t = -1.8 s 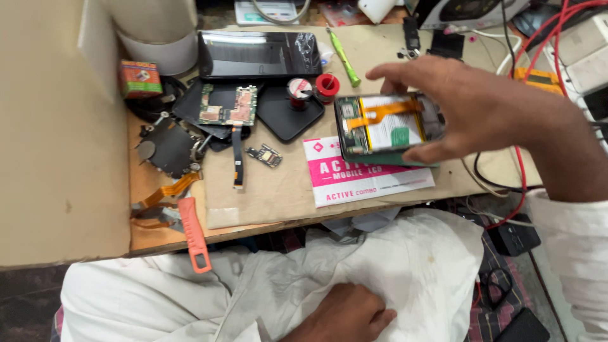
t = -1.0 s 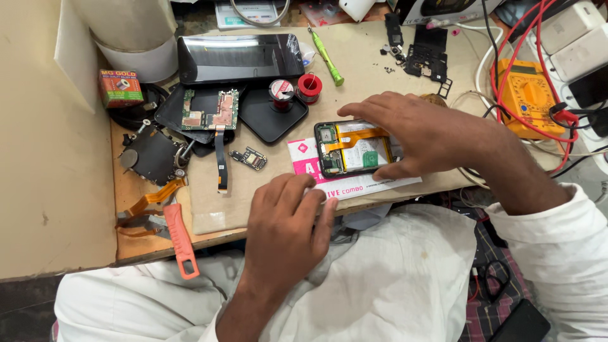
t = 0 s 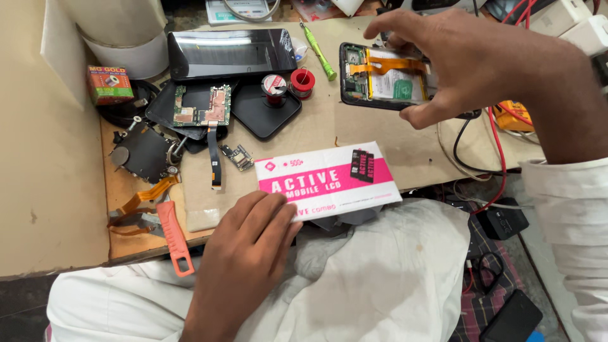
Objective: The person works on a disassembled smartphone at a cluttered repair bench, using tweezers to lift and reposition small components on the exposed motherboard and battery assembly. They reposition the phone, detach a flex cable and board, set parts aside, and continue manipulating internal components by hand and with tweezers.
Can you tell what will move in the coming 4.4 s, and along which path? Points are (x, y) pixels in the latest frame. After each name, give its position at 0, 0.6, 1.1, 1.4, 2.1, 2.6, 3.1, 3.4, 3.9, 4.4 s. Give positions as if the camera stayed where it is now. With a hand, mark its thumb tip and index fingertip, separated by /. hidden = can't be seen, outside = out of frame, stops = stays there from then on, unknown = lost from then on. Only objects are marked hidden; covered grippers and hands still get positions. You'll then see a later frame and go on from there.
opened smartphone chassis with battery: (399, 79) (410, 84) (426, 96) (425, 105) (336, 175) (331, 172) (352, 185) (375, 181) (358, 148) (345, 146)
pink and white LCD package: (328, 183) (322, 175) (325, 188) (325, 188) (328, 178) (323, 176) (349, 194) (378, 193) (364, 147) (353, 144)
tiny metal and gold flex strip: (336, 143) (337, 145) (337, 147) hidden hidden hidden hidden hidden hidden (336, 203)
left hand: (296, 226)/(288, 207) (302, 188)/(301, 181) (324, 143)/(332, 143) (328, 134)/(326, 138) (355, 259)/(348, 260) (298, 195)/(293, 183) (322, 200)/(312, 199) (320, 250)/(312, 238) (293, 238)/(288, 227) (338, 224)/(331, 213)
right hand: (410, 116)/(375, 24) (418, 123)/(394, 31) (435, 136)/(419, 44) (432, 146)/(418, 56) (350, 212)/(302, 143) (364, 219)/(350, 218) (354, 214)/(346, 198) (400, 201)/(389, 179) (383, 133)/(361, 115) (386, 217)/(382, 199)

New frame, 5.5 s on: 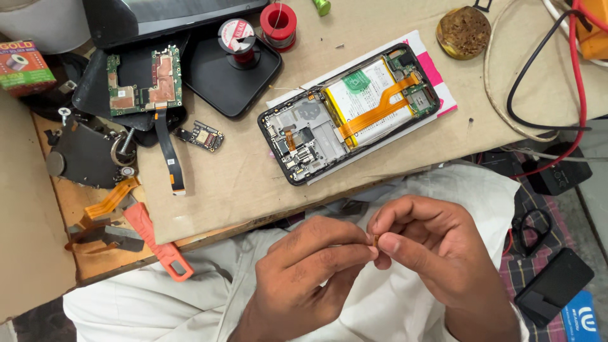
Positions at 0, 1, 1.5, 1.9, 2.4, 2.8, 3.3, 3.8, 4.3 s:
tiny metal and gold flex strip: (374, 242) (365, 194) (359, 156) (362, 155) (359, 155) (358, 155) (360, 155) stops
left hand: (369, 257)/(368, 249) (351, 202)/(341, 181) (340, 174)/(334, 158) (342, 175)/(345, 150) (349, 171)/(345, 149) (349, 167)/(339, 150) (354, 171)/(346, 149) (358, 162)/(345, 146) (356, 163)/(345, 148)
right hand: (390, 242)/(379, 234) (379, 193)/(386, 180) (381, 165)/(384, 151) (378, 163)/(378, 147) (371, 163)/(372, 147) (375, 159)/(374, 147) (377, 162)/(375, 149) (379, 156)/(383, 141) (379, 151)/(381, 130)

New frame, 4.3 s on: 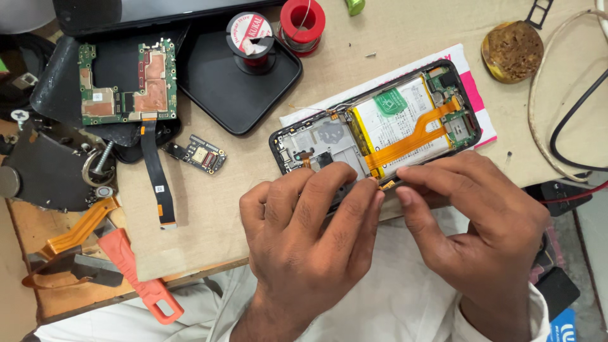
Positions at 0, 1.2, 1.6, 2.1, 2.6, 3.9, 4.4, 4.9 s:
opened smartphone chassis with battery: (375, 130) (371, 132) (361, 134) (364, 159) (355, 176) (352, 181) (362, 156) (372, 133)
tiny metal and gold flex strip: (387, 185) (372, 192) (368, 194) (367, 214) hidden (354, 234) (364, 214) (368, 201)
left hand: (377, 197)/(368, 181) (366, 197)/(355, 180) (358, 204)/(351, 194) (358, 221)/(348, 214) (353, 220)/(342, 213) (340, 228)/(328, 219) (355, 224)/(346, 220) (361, 209)/(351, 201)
right hand: (403, 184)/(410, 163) (379, 198)/(394, 192) (451, 122)/(451, 97) outside outside outside outside outside

